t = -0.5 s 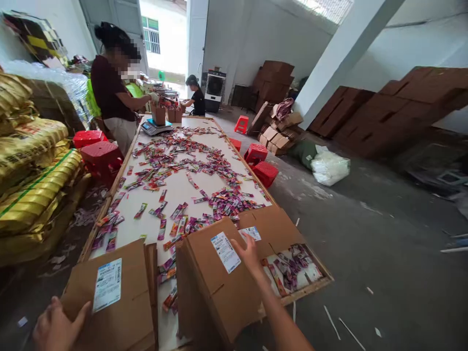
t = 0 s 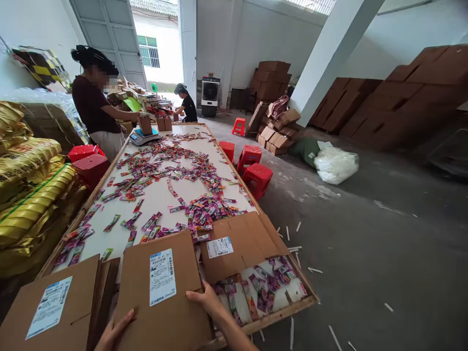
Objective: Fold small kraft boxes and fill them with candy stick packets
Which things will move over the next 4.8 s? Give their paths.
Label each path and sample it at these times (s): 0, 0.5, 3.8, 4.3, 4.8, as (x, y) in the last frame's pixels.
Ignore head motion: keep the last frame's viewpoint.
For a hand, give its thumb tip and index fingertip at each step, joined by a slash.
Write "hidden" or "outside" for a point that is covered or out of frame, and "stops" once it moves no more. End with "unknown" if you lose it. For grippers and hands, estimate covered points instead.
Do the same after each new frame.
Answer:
thick stack of flattened kraft boxes: (161, 292) (150, 314) hidden hidden hidden
left hand: (129, 299)/(133, 297) (95, 328)/(104, 310) unknown

